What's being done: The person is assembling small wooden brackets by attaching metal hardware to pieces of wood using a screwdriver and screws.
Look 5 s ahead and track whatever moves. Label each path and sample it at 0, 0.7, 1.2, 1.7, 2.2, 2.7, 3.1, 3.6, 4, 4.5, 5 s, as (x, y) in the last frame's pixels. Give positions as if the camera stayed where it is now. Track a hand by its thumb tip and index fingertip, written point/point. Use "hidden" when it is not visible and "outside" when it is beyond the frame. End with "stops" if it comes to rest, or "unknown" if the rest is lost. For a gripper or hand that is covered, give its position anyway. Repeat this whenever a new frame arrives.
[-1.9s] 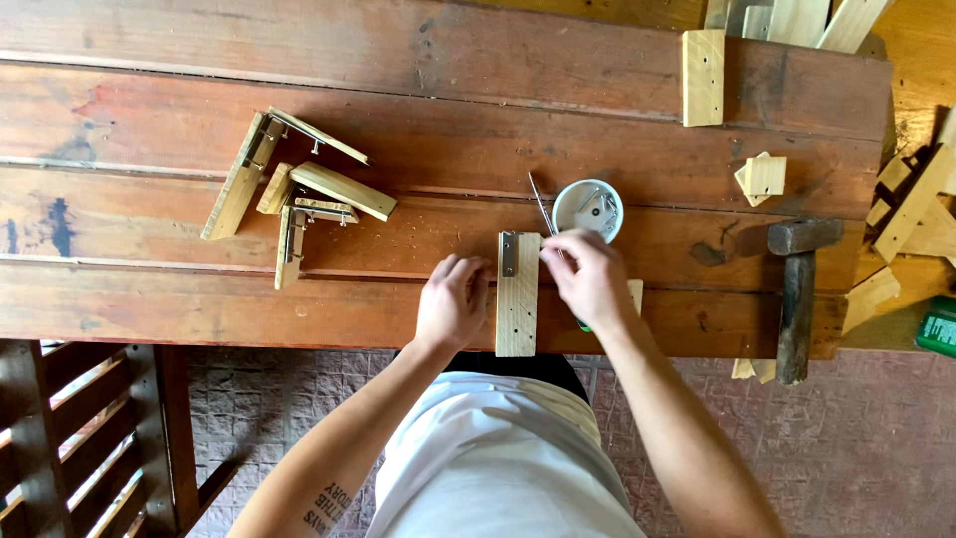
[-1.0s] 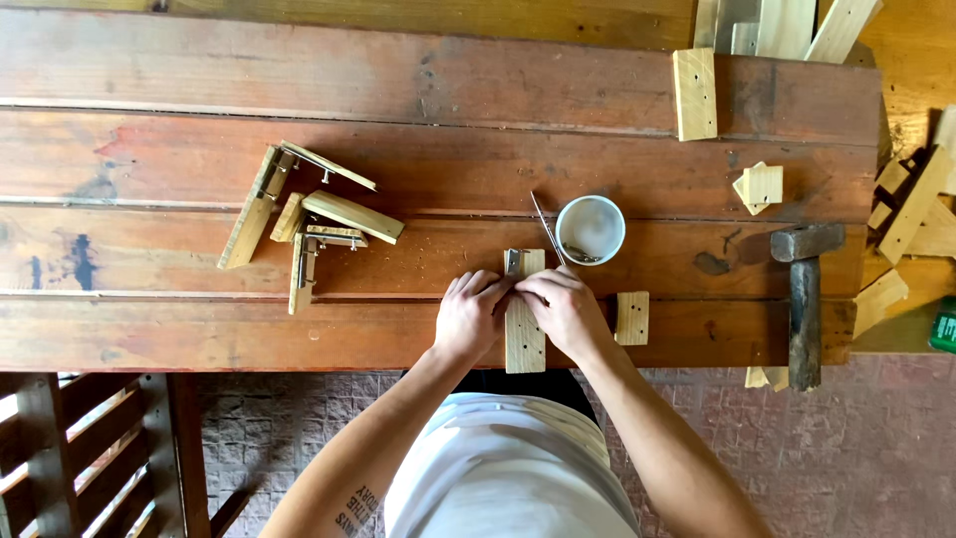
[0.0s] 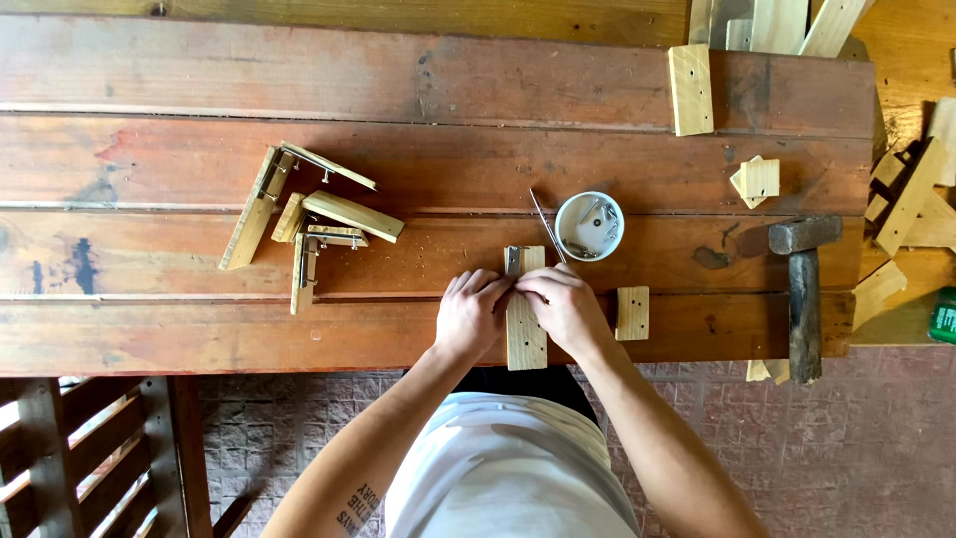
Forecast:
black and green screwdriver: (548, 229) (548, 229) (548, 229) (563, 246) (639, 278) (628, 292) (610, 289) (606, 293) (605, 296) (599, 282) (588, 284)
left hand: (509, 295)/(513, 285) (511, 299)/(513, 290) (508, 279)/(507, 269) (517, 267)/(519, 262) stops
right hand: (530, 295)/(519, 297) (528, 300)/(519, 297) (526, 270)/(516, 268) (557, 282)/(555, 273) (670, 320)/(671, 301) (656, 323)/(644, 307) (642, 320)/(628, 302) (637, 324)/(624, 306) (639, 327)/(624, 309) (630, 317)/(626, 286) (644, 306)/(623, 273)

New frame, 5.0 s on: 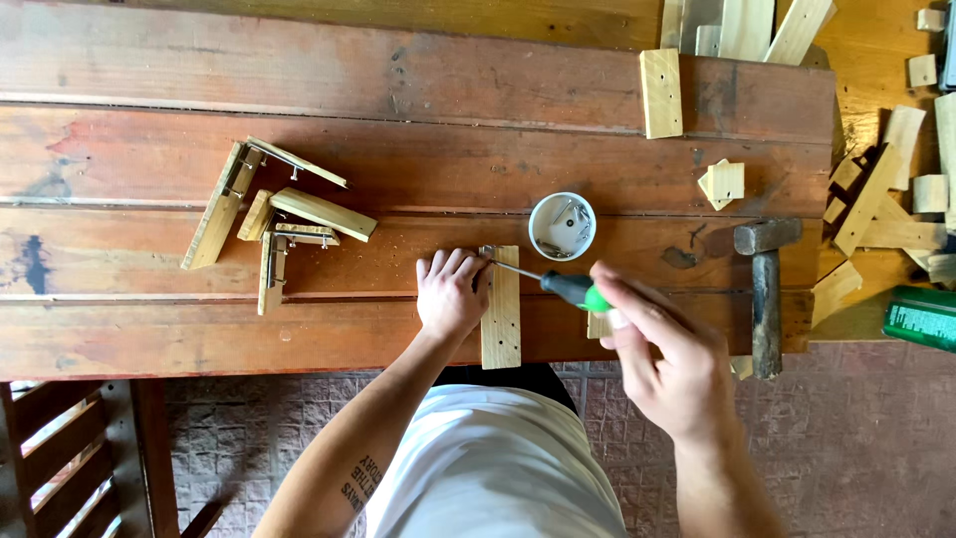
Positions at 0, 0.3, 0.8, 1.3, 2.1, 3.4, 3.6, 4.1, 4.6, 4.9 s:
long wooden block with metal bracket: (500, 306) (499, 306) (500, 306) (499, 307) (499, 307) (472, 182) (480, 182) (476, 195) (478, 186) (511, 194)
small wooden block with holes: (599, 323) (599, 323) (599, 323) (599, 323) hidden (603, 310) (605, 307) (479, 304) stops
black and green screwdriver: (553, 282) (550, 286) (554, 281) (530, 294) (541, 270) (520, 201) stops
left hand: (491, 267)/(489, 263) (492, 267)/(490, 262) (491, 267)/(490, 261) (490, 267)/(489, 262) (489, 267)/(486, 268) (491, 245)/(497, 247) (486, 248)/(490, 250) (437, 259)/(448, 246) (470, 231)/(463, 211) (485, 244)/(479, 232)
right hand: (609, 304)/(589, 272) (588, 314)/(592, 289) (596, 309)/(598, 295) (545, 324)/(563, 315) (543, 278)/(571, 259) (573, 322)/(607, 301) (579, 323)/(610, 299) (470, 320)/(502, 305) (504, 245)/(509, 224) (499, 252)/(515, 230)

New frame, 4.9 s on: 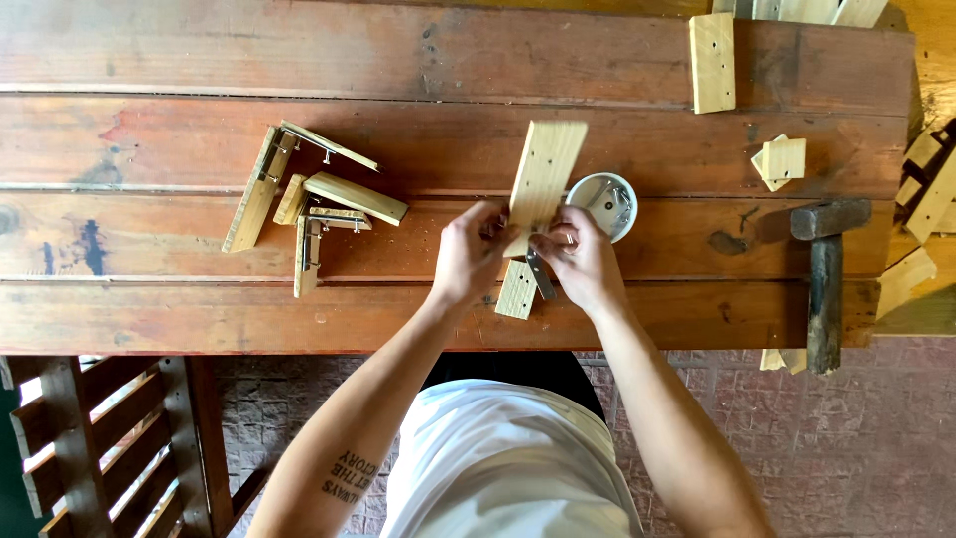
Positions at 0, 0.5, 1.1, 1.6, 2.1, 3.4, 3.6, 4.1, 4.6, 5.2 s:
long wooden block with metal bracket: (544, 179) (549, 238) (538, 265) (542, 265) (538, 263) (505, 278) (501, 281) (500, 285) (502, 281) (511, 278)
left hand: (516, 230)/(511, 218) (515, 320)/(511, 300) (527, 306)/(524, 288) (536, 306)/(532, 291) (536, 307)/(534, 286) (527, 298)/(533, 285) (523, 299)/(532, 284) (522, 303)/(531, 287) (528, 305)/(529, 289) (528, 299)/(520, 289)
right hand: (531, 240)/(547, 217) (539, 259)/(544, 254) (537, 268)/(529, 251) (542, 270)/(531, 250) (542, 271)/(532, 247) (621, 236)/(621, 229) (621, 233)/(625, 220) (619, 229)/(618, 217) (568, 289)/(558, 284) (543, 297)/(541, 302)

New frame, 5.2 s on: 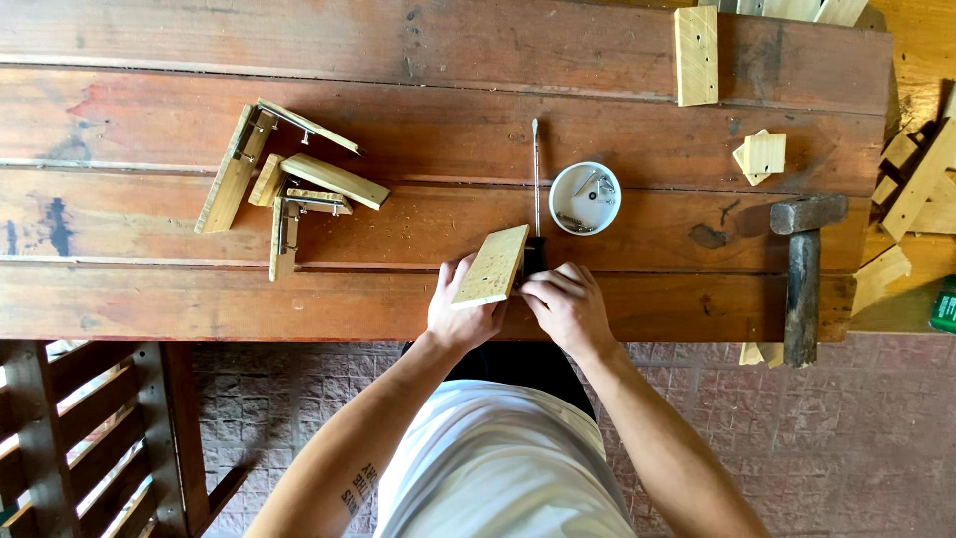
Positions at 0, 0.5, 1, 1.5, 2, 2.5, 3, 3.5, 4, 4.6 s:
black and green screwdriver: (536, 221) (536, 221) (544, 235) (645, 329) (613, 329) (603, 331) (585, 326) (589, 329) (580, 327) (564, 312)
right hand: (524, 286)/(521, 291) (533, 291)/(525, 299) (549, 279)/(570, 263) (652, 347)/(696, 311) (613, 347)/(635, 310) (598, 352)/(617, 321) (591, 353)/(604, 328) (608, 360)/(597, 320) (607, 349)/(607, 321) (595, 323)/(593, 314)

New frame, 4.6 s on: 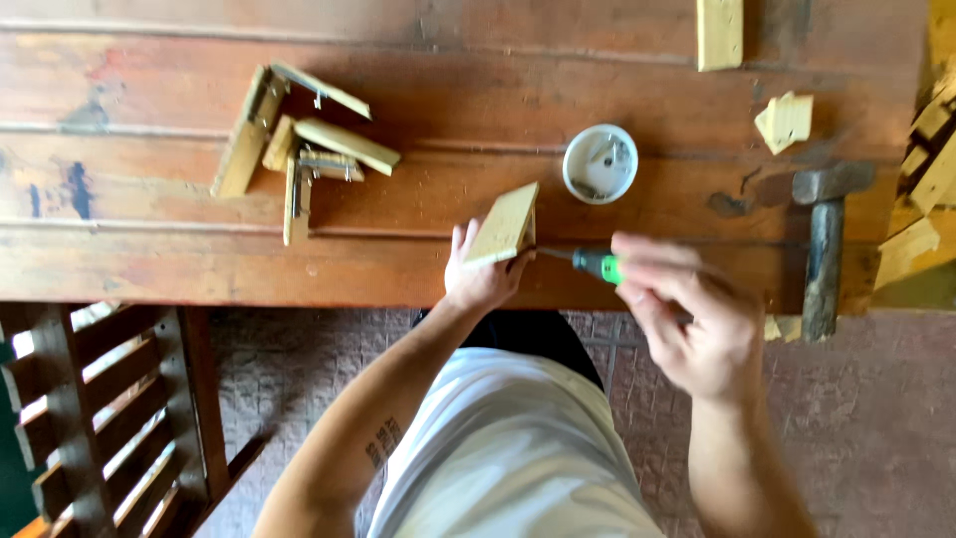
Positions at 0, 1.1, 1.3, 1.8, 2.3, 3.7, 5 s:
long wooden block with metal bracket: (502, 224) (500, 171) (500, 171) (495, 177) (498, 177) (499, 186) (507, 173)
small wooden block with holes: (527, 232) (524, 183) (526, 180) (524, 182) (526, 180) (531, 195) hidden
black and green screwdriver: (583, 260) (605, 228) (610, 226) (618, 240) (612, 221) (568, 238) (568, 238)
left hand: (533, 248)/(529, 239) (539, 207)/(540, 193) (539, 207)/(540, 194) (534, 211)/(533, 197) (538, 210)/(536, 195) (540, 215)/(539, 190) (542, 212)/(546, 183)
right hand: (614, 273)/(612, 263) (610, 248)/(640, 209) (607, 251)/(646, 208) (638, 273)/(679, 242) (629, 278)/(664, 258) (555, 179)/(552, 172) (545, 172)/(534, 170)

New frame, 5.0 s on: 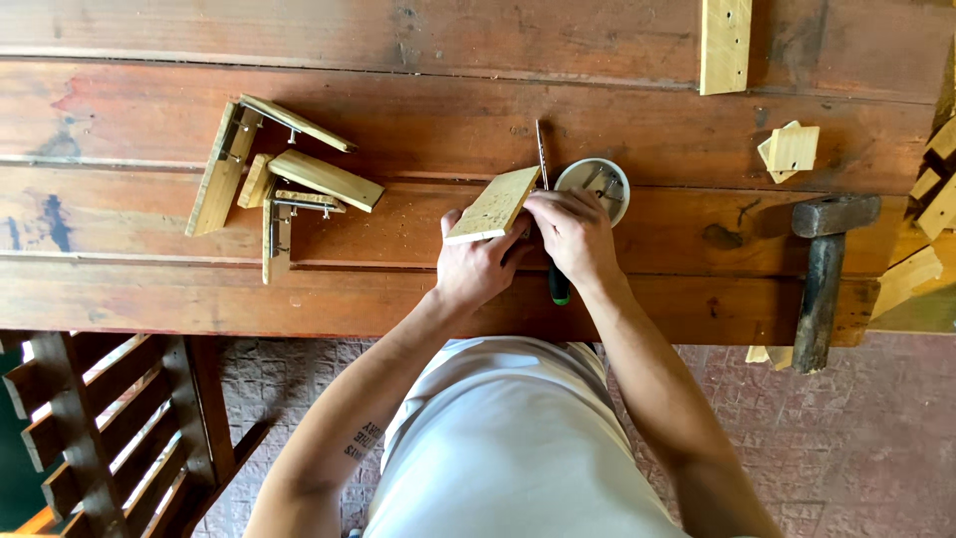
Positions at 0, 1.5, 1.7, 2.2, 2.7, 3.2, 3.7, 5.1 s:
black and green screwdriver: (557, 269) (646, 262) (621, 258) (614, 261) (606, 248) (610, 243) (603, 241) (597, 246)
right hand: (532, 207)/(520, 207) (648, 290)/(683, 272) (625, 284)/(645, 263) (619, 286)/(633, 262) (623, 277)/(630, 254) (625, 271)/(635, 249) (627, 269)/(623, 242) (617, 269)/(615, 243)

